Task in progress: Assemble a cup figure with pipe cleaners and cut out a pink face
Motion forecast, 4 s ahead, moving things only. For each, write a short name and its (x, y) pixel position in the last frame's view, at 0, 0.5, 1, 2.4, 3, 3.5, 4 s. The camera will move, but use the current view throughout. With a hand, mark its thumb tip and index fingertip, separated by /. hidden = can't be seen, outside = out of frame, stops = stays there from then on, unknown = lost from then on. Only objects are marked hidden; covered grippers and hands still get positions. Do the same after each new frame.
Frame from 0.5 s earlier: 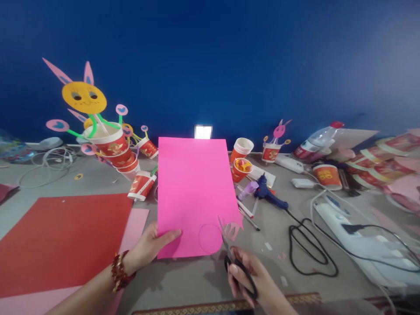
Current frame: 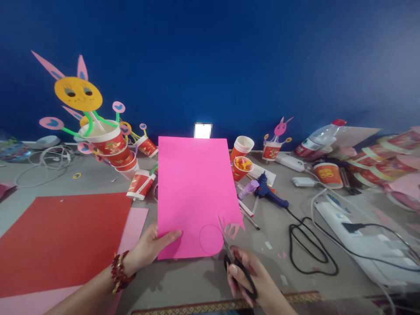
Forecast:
black-handled scissors: (230, 255) (231, 255) (231, 256) (234, 263) stops
right hand: (228, 262)/(229, 267) (228, 261)/(228, 266) (228, 264)/(229, 269) (232, 275)/(243, 277) (233, 276)/(246, 276) (232, 277)/(247, 276) (229, 279)/(251, 275)

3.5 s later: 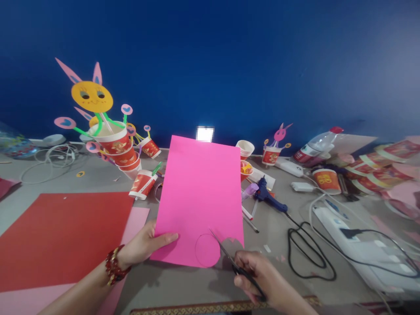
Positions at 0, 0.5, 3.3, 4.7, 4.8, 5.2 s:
black-handled scissors: (234, 264) (236, 265) (241, 264) (243, 264) (241, 271) (234, 286)
left hand: (177, 233)/(184, 226) (177, 234)/(182, 229) (176, 237)/(181, 235) (176, 234)/(181, 228) (176, 231)/(182, 228) (183, 236)/(185, 242)
right hand: (231, 277)/(246, 278) (228, 279)/(249, 276) (239, 279)/(254, 268) (242, 290)/(253, 270) (243, 297)/(253, 280) (235, 309)/(245, 302)

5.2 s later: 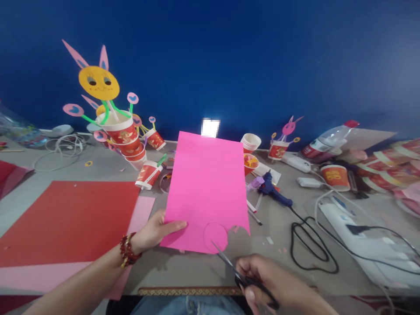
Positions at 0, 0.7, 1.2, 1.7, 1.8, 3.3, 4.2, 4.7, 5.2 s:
bright pink paper sheet: (207, 191) (210, 194) (210, 194) (210, 194) (209, 194) (232, 158) (180, 203) (180, 201) (183, 204)
black-handled scissors: (236, 272) (231, 272) (231, 273) (231, 276) (231, 276) (267, 211) (216, 270) (219, 275) (221, 279)
left hand: (187, 224)/(189, 230) (187, 226)/(187, 226) (188, 226)/(187, 225) (188, 225)/(187, 227) (188, 225)/(187, 227) (166, 238)/(192, 214) (178, 242)/(178, 244) (177, 246)/(178, 241) (176, 248)/(178, 242)
right hand: (237, 293)/(247, 288) (232, 295)/(243, 285) (234, 298)/(244, 285) (236, 304)/(242, 288) (236, 304)/(242, 288) (241, 202)/(250, 200) (225, 297)/(216, 294) (224, 296)/(221, 297) (230, 298)/(228, 301)

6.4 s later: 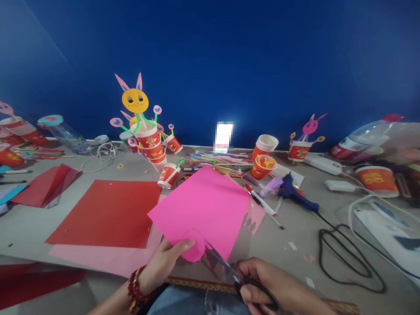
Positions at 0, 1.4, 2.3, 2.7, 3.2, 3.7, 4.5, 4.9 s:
bright pink paper sheet: (203, 210) hidden (210, 181) (206, 184) (221, 175) (216, 172) (213, 175) (213, 176)
black-handled scissors: (235, 275) (232, 252) (232, 234) (235, 238) (228, 236) (226, 231) stops
right hand: (239, 290)/(243, 296) (235, 268)/(240, 270) (235, 245)/(238, 250) (236, 250)/(247, 257) (231, 248)/(235, 249) (227, 242)/(237, 241) (229, 238)/(232, 245) (229, 236)/(234, 244)

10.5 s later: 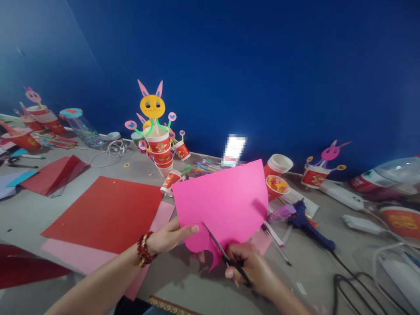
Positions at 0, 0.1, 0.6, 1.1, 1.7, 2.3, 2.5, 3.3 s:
bright pink paper sheet: (222, 206) (221, 206) (201, 202) (228, 252) (236, 233) (243, 228) (243, 229) (243, 223)
black-handled scissors: (226, 257) (226, 257) (222, 282) (209, 297) (209, 245) (212, 235) (211, 235) (220, 230)
left hand: (201, 228)/(201, 239) (203, 229)/(203, 241) (185, 240)/(190, 247) (191, 231)/(187, 236) (198, 208)/(199, 208) (202, 210)/(204, 205) (200, 210)/(202, 206) (210, 204)/(207, 207)
right hand: (223, 273)/(237, 268) (222, 274)/(235, 269) outside/(234, 297) outside (209, 249)/(202, 261) (211, 238)/(206, 249) (211, 238)/(207, 249) (221, 232)/(216, 247)

